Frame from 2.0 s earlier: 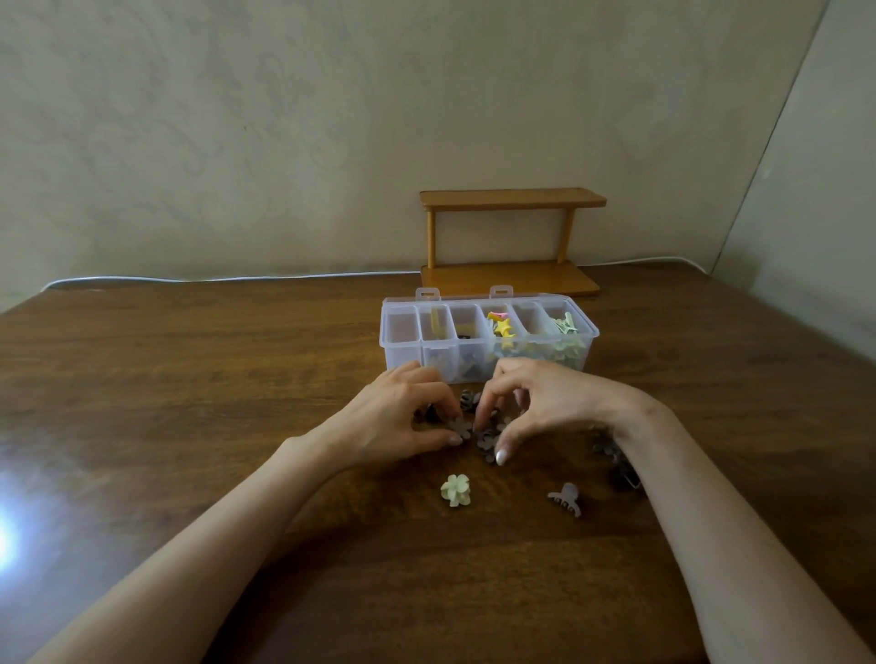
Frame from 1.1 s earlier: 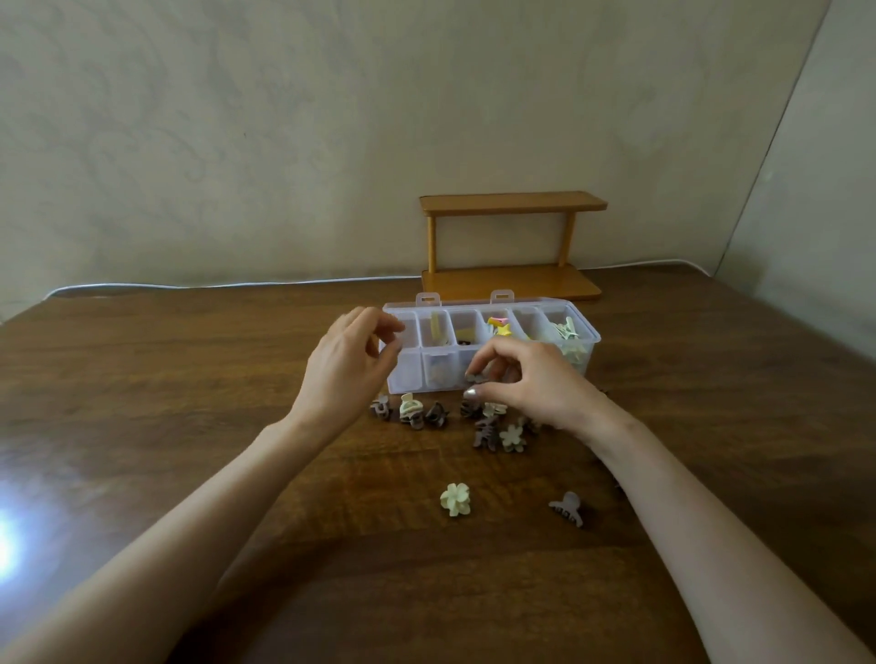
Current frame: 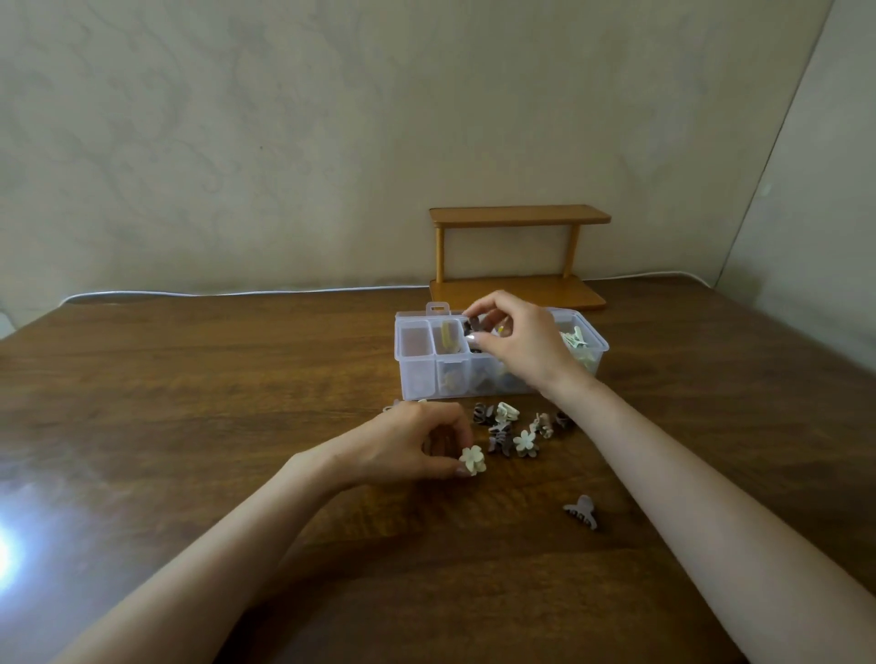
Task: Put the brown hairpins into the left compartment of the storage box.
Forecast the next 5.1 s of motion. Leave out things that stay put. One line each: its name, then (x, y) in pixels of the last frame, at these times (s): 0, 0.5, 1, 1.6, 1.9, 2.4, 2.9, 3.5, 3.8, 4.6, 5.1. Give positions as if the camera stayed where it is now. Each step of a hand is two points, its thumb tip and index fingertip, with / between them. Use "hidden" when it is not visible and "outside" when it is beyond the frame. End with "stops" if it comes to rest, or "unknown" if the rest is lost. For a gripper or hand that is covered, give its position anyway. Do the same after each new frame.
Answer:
cream flower hair clip: (472, 460) (461, 437) (438, 348) (447, 347) (447, 347) (447, 347) (447, 347) hidden hidden hidden hidden
small dark brown hair clip: (563, 420) (563, 420) (563, 420) (563, 420) (563, 420) (555, 407) (548, 393) (447, 349) hidden hidden hidden
taupe flower hair clip: hidden hidden hidden hidden (580, 408) (580, 408) (567, 394) (563, 394) (536, 366) (452, 329) (451, 331)
left hand: (472, 468)/(478, 448) (458, 444)/(461, 423) (439, 357)/(430, 347) (438, 313)/(438, 305) (506, 365)/(508, 352) (569, 406)/(559, 389) (555, 388)/(555, 392) (448, 313)/(434, 304) (502, 360)/(507, 346) (454, 336)/(448, 321) (426, 315)/(432, 306)
right hand: (470, 333)/(466, 315) (501, 340)/(491, 327) (520, 358)/(508, 344) (533, 347)/(518, 331) (550, 340)/(537, 328) (562, 337)/(547, 332) (563, 383)/(554, 382) (550, 394)/(542, 385) (543, 372)/(535, 361) (541, 359)/(536, 361) (534, 365)/(531, 367)

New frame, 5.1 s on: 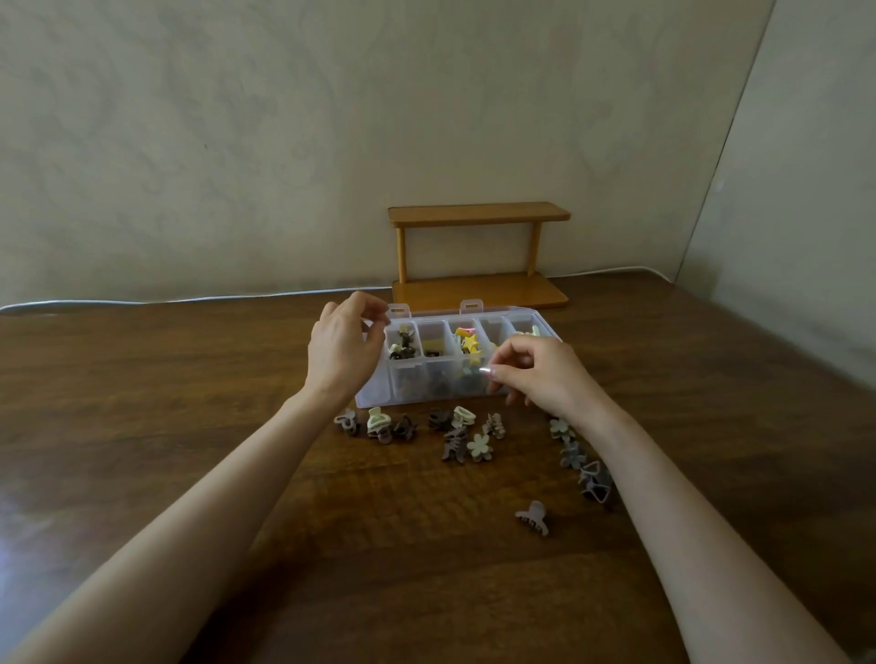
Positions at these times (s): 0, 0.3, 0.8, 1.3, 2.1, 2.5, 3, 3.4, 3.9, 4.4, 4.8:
beige flower hair clip: (560, 407) (560, 407) (560, 407) (549, 408) (426, 325) (402, 338) hidden hidden hidden hidden hidden
brown hair clip: hidden hidden hidden hidden (551, 406) (551, 406) (551, 406) (550, 400) (545, 391) (517, 388) (493, 378)
left hand: (379, 318)/(385, 309) (412, 324)/(418, 315) (490, 406)/(498, 394) (501, 415)/(503, 404) (432, 327)/(424, 309) (372, 331)/(407, 328) (394, 334)/(396, 339) (410, 341)/(413, 346) (412, 336)/(412, 341) (521, 416)/(507, 380) (498, 389)/(495, 369)
right hand: (488, 367)/(486, 369) (499, 361)/(494, 362) (549, 375)/(548, 376) (544, 407)/(538, 388) (544, 371)/(543, 372) (544, 373)/(543, 373) (548, 372)/(545, 373) (540, 399)/(548, 386) (540, 388)/(535, 384) (517, 399)/(513, 393) (522, 393)/(516, 386)

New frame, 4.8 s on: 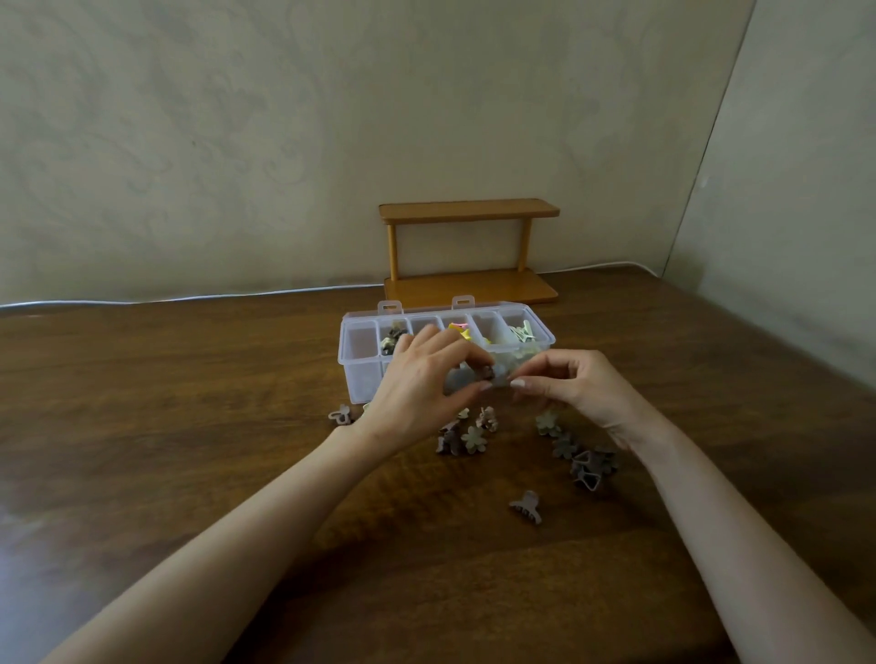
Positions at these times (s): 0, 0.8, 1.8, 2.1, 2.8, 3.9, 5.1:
pale olive flower hair clip: (547, 423) (539, 415) (501, 389) (443, 328) (396, 335) hidden hidden
gray flower hair clip: (564, 445) (564, 445) (564, 445) (564, 445) (564, 445) (564, 445) (400, 307)
left hand: (490, 382)/(487, 363) (361, 327)/(357, 321) (505, 406)/(497, 375) (446, 342)/(445, 315) (361, 330)/(404, 327) (387, 328)/(400, 314) (400, 308)/(391, 301)
right hand: (514, 386)/(508, 380) (523, 416)/(521, 405) (514, 393)/(506, 368) (525, 370)/(517, 360) (529, 368)/(519, 364) (533, 372)/(525, 368) (537, 376)/(529, 372)

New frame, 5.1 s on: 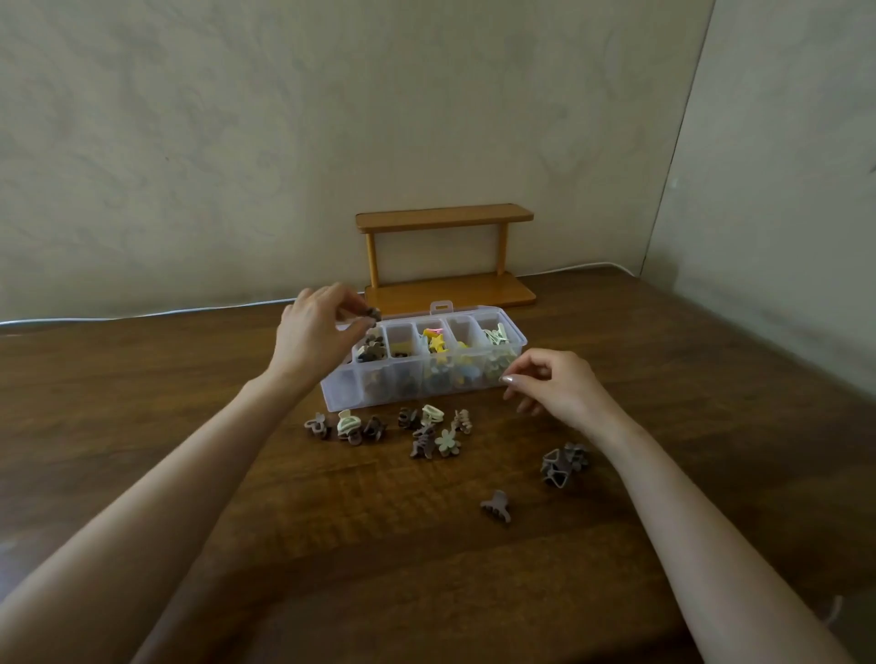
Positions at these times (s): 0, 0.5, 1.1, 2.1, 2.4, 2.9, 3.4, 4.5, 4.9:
gray flower hair clip: (372, 315) (366, 334) hidden hidden hidden hidden hidden hidden hidden
dark gray flower hair clip: (576, 456) (576, 456) (576, 456) (576, 456) (576, 456) (564, 445) (468, 422) (462, 417) (458, 417)
brown openwork claw clip: (553, 460) (553, 460) (553, 460) (553, 460) (553, 460) (532, 453) (455, 426) (452, 435) (441, 402)
brown triangular claw clip: (557, 476) (557, 476) (557, 476) (557, 476) (557, 476) (535, 478) (421, 444) stops
left hand: (373, 316)/(365, 309) (365, 318)/(354, 316) (368, 322)/(354, 318) (417, 331)/(416, 325) (533, 421)/(527, 406) (553, 472)/(553, 454) (432, 422)/(438, 389) (452, 451)/(450, 411) (446, 413)/(439, 389)
right hand: (508, 378)/(501, 375) (506, 380)/(499, 378) (503, 382)/(497, 379) (512, 374)/(506, 372) (531, 354)/(525, 356) (577, 463)/(535, 430) (480, 424)/(468, 401) (467, 424)/(455, 409) (459, 422)/(455, 410)

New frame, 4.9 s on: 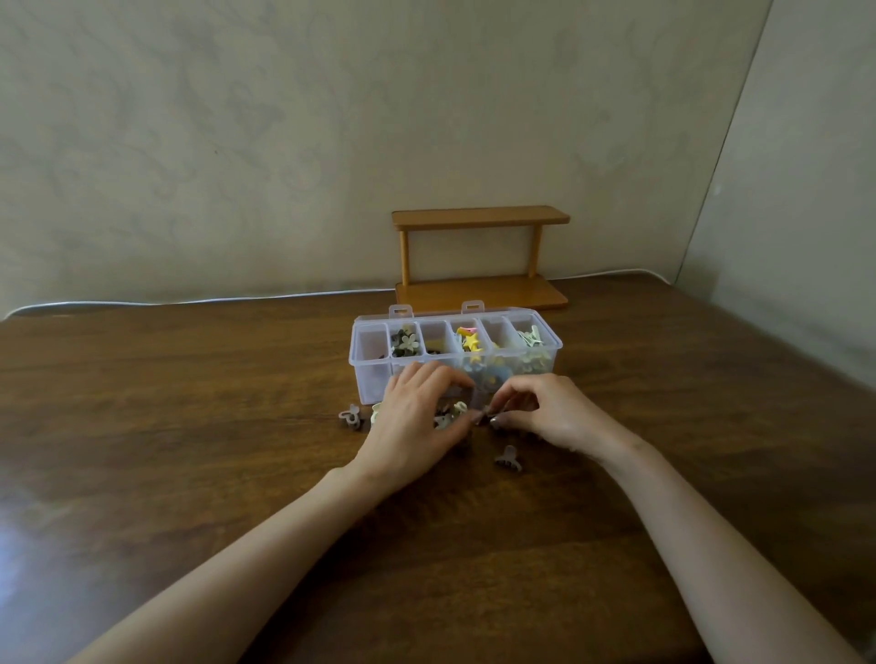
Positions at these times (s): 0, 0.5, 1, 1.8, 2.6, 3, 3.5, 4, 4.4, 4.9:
dark gray flower hair clip: (490, 416) (489, 415) (489, 415) (493, 410) (485, 391) (483, 395) (408, 330) (405, 340) (409, 342) hidden
brown openwork claw clip: (476, 400) (432, 317) (435, 347) hidden hidden hidden hidden hidden hidden hidden
brown triangular claw clip: (462, 439) (462, 439) (462, 439) (439, 374) (437, 352) (436, 343) stops
left hand: (481, 412)/(473, 387) (435, 319)/(427, 292) (460, 417)/(453, 398) (440, 384)/(439, 362) (455, 381)/(457, 359) (480, 406)/(480, 382) (411, 334)/(405, 323) (407, 331)/(395, 330) (420, 337)/(400, 335) (396, 336)/(400, 327)
right hand: (491, 421)/(487, 409) (489, 415)/(483, 406) (487, 418)/(482, 407) (492, 405)/(489, 401) (495, 390)/(488, 384) (492, 387)/(485, 386) (500, 381)/(489, 378) (497, 383)/(489, 384) (497, 389)/(489, 386) (482, 419)/(479, 406)

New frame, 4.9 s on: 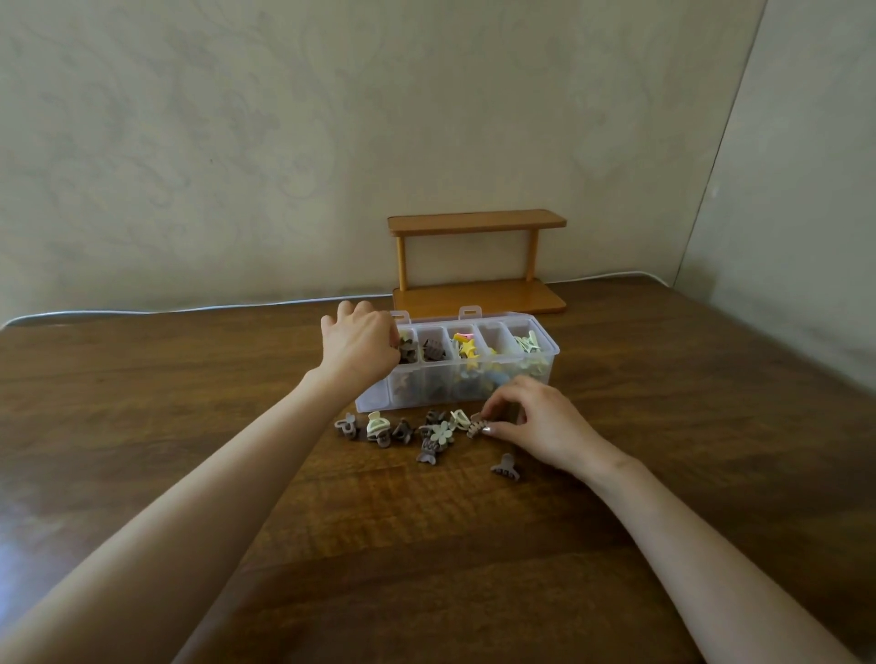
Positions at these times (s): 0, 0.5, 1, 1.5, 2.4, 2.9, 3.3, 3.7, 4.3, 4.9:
mauve claw clip: (505, 467) (505, 467) (505, 467) (505, 467) (505, 467) (508, 468) (489, 424) (452, 389) (365, 342) hidden
pinkish beige claw clip: (476, 426) (471, 403) (392, 336) hidden hidden hidden hidden hidden hidden hidden
cream openwork claw clip: (460, 419) (460, 419) (460, 419) (461, 430) (458, 414) (361, 346) hidden hidden hidden hidden
dark brown claw clip: (435, 418) (435, 418) (435, 418) (435, 418) (435, 418) (435, 418) (435, 418) (435, 418) (435, 418) (453, 420)
left hand: (393, 343)/(396, 334) (478, 417)/(476, 385) (393, 338)/(384, 332) (369, 345)/(365, 336) (464, 415)/(463, 401) (358, 348)/(351, 342) (402, 360)/(401, 353) (454, 405)/(447, 373) (368, 348)/(353, 320) (402, 375)/(411, 360)
right hand: (480, 426)/(477, 413) (477, 404)/(475, 398) (466, 424)/(460, 397) (460, 434)/(461, 416) (460, 415)/(458, 411) (486, 473)/(478, 452) (482, 416)/(479, 404) (455, 379)/(452, 373) (454, 424)/(417, 409) (451, 423)/(443, 411)

